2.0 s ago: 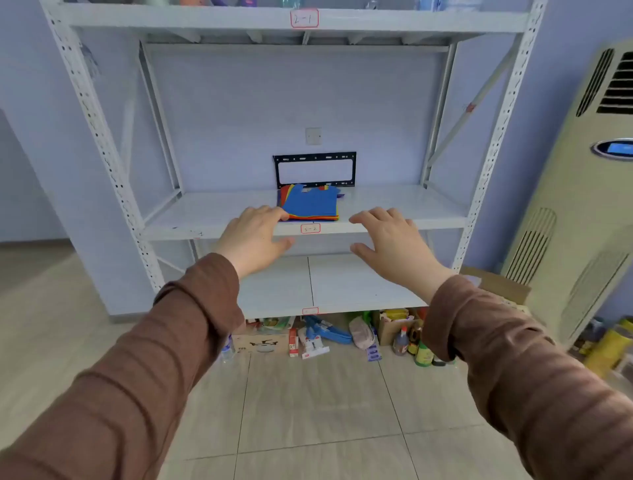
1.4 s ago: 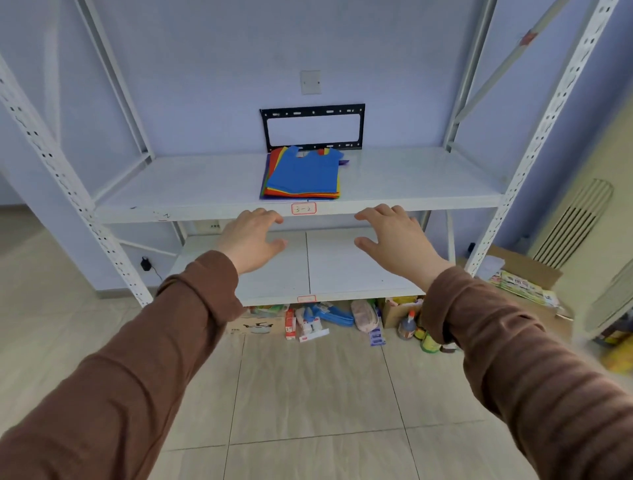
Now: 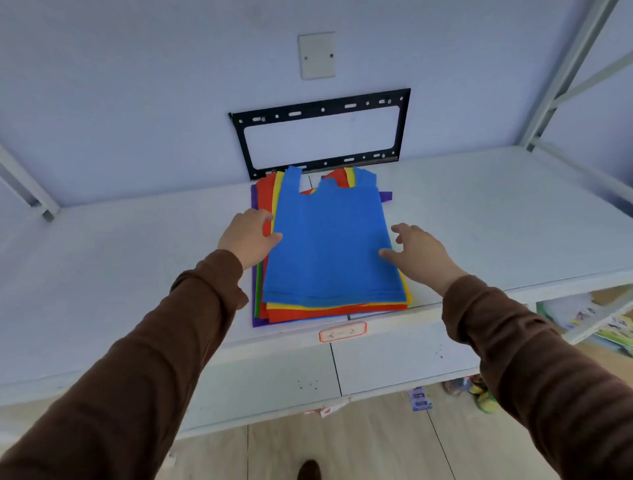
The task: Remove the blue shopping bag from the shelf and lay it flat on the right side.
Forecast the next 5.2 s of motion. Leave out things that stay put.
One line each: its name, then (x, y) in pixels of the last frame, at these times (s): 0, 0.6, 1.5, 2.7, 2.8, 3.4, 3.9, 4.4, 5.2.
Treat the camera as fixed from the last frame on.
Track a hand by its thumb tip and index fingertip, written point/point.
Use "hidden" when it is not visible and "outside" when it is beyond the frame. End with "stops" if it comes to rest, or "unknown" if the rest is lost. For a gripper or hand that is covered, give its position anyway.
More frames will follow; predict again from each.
blue shopping bag: (331, 245) (331, 245) (339, 234) (363, 232) (386, 207) (530, 165) (534, 215) stops
left hand: (279, 232)/(271, 215) (291, 223)/(277, 218) (303, 224)/(301, 213) (321, 203)/(316, 170) (336, 185)/(329, 148) (479, 167)/(466, 136) (483, 202)/(469, 181) (490, 208)/(475, 182) (492, 202)/(479, 182)
right hand: (381, 249)/(394, 227) (367, 256)/(388, 233) (381, 242)/(397, 246) (421, 220)/(410, 199) (445, 201)/(434, 180) (604, 177)/(593, 160) (602, 211)/(596, 202) (612, 215)/(597, 198) (625, 217)/(604, 199)

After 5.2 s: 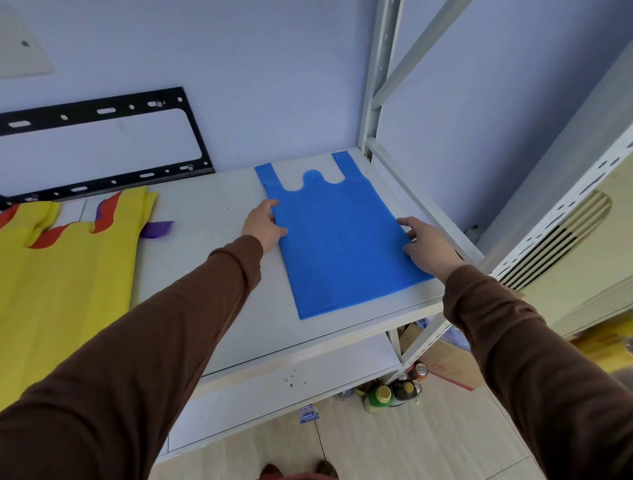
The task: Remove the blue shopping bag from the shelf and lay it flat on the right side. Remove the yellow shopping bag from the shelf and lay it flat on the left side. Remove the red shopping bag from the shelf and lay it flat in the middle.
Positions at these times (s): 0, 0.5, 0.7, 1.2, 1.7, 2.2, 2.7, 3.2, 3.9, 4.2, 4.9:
yellow shopping bag: (59, 297) (59, 297) (59, 297) (59, 297) (58, 318) (36, 291) outside outside outside outside outside
left hand: (286, 230)/(277, 204) (207, 232)/(203, 209) (117, 248)/(116, 222) outside outside outside outside outside outside outside outside
right hand: (413, 245)/(399, 222) (314, 249)/(315, 229) (234, 259)/(237, 237) (79, 311)/(114, 279) (75, 322)/(120, 275) (60, 293)/(111, 275) outside outside outside outside outside

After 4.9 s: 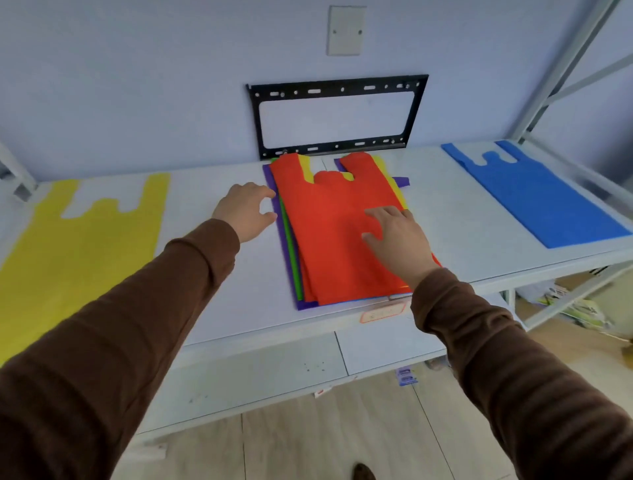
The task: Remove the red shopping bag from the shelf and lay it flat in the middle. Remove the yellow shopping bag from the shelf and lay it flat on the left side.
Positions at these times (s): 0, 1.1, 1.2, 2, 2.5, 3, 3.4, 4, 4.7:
red shopping bag: (346, 238) (353, 234) (353, 231) (370, 251) (438, 150) (450, 218) (445, 217) (445, 206) (445, 206)
left hand: (276, 213)/(274, 194) (317, 233)/(296, 210) (318, 228)/(295, 208) (329, 218)/(309, 188) (392, 117)/(387, 68) (417, 195)/(407, 169) (410, 192)/(396, 174) (413, 180)/(404, 166) (310, 244)/(298, 225)
right hand: (370, 233)/(371, 210) (393, 231)/(390, 203) (402, 225)/(392, 204) (422, 244)/(407, 221) (500, 149)/(493, 107) (506, 212)/(497, 188) (509, 221)/(495, 200) (492, 204)/(483, 186) (396, 243)/(405, 220)

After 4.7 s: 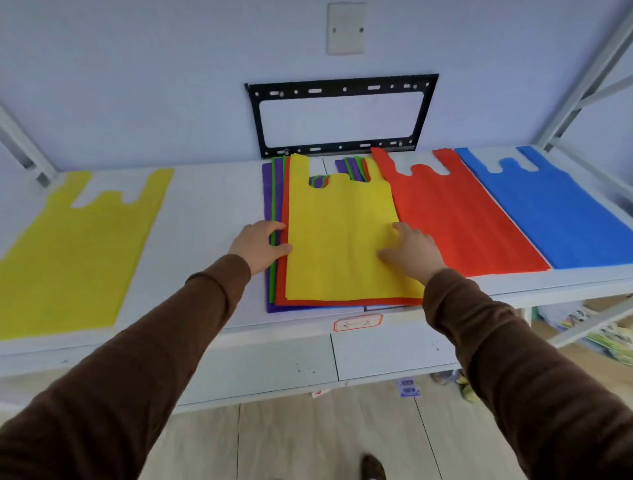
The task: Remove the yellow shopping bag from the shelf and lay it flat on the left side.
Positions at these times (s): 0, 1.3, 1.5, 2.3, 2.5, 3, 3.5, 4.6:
yellow shopping bag: (341, 240) (316, 218) (316, 216) (331, 246) (319, 229) (38, 156) (61, 262) (73, 257)
left hand: (290, 247)/(282, 227) (275, 228)/(254, 207) (274, 232)/(259, 209) (295, 229)/(296, 198) (281, 196)/(279, 156) outside (21, 241)/(27, 201) (66, 222)/(66, 187)
right hand: (380, 252)/(394, 228) (392, 232)/(392, 254) (390, 220)/(382, 246) (376, 263)/(371, 231) (360, 233)/(360, 199) (101, 186)/(119, 139) (102, 273)/(118, 242) (146, 246)/(157, 222)

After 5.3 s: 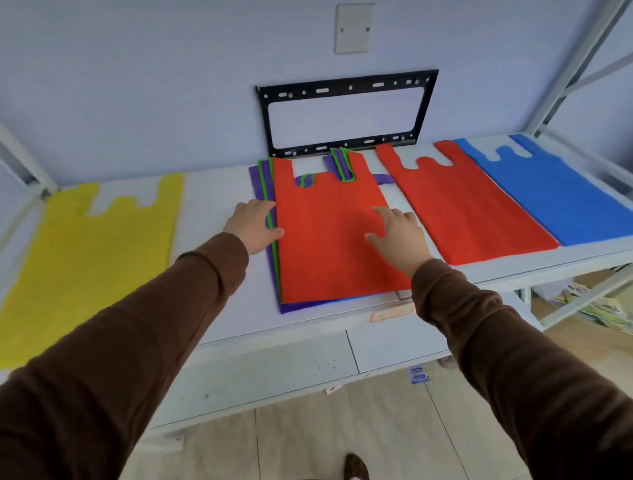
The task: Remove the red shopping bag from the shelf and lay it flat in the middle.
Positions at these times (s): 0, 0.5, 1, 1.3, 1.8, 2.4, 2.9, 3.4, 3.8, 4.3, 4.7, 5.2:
red shopping bag: (334, 238) (343, 238) (358, 239) (356, 239) (358, 238) (353, 236) (349, 236) (362, 238) (359, 236) (358, 229) (364, 212) (359, 222)
left hand: (283, 229)/(269, 203) (306, 238)/(277, 221) (323, 233)/(308, 228) (317, 241)/(298, 215) (311, 231)/(299, 188) (304, 229)/(299, 185) (300, 240)/(292, 221) (306, 240)/(294, 223) (321, 240)/(308, 228) (313, 238)/(305, 220) (318, 219)/(304, 206) (330, 233)/(334, 228)
right hand: (369, 234)/(379, 209) (384, 231)/(399, 219) (401, 232)/(400, 226) (405, 229)/(403, 215) (403, 230)/(403, 221) (398, 229)/(399, 221) (393, 231)/(391, 220) (412, 226)/(406, 216) (404, 232)/(399, 221) (400, 226)/(405, 210) (340, 272)/(333, 226) (373, 229)/(356, 230)

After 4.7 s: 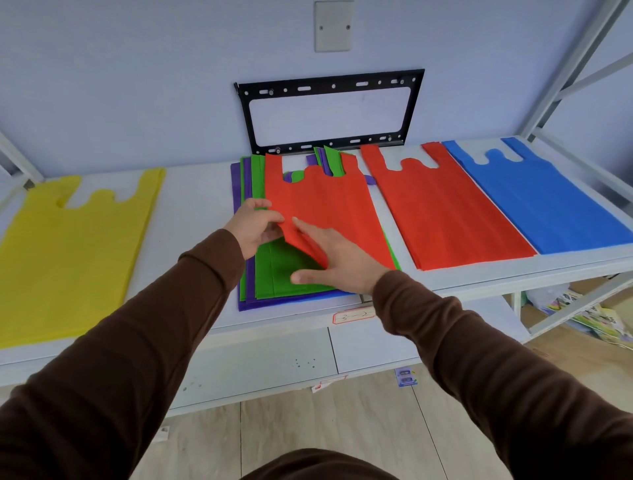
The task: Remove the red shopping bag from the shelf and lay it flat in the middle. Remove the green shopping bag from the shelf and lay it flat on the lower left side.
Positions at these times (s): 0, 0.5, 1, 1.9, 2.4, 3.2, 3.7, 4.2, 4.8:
red shopping bag: (331, 213) (322, 223) (314, 198) (399, 168) (448, 209) stops
green shopping bag: (282, 267) (282, 267) (282, 267) (282, 267) (282, 267) (282, 267) (282, 267) (282, 267) (293, 228)
left hand: (284, 219)/(273, 205) (295, 234)/(302, 228) (278, 221)/(286, 215) (357, 128)/(355, 90) (402, 195)/(394, 167) (405, 189)/(396, 170) (321, 186)/(316, 167) (267, 232)/(253, 223) (275, 231)/(265, 234)
right hand: (297, 273)/(295, 227) (331, 231)/(319, 231) (377, 210)/(367, 237) (460, 161)/(457, 120) (510, 219)/(498, 190) (504, 206)/(497, 195) (425, 204)/(420, 194) (355, 244)/(369, 225) (343, 246)/(365, 220)

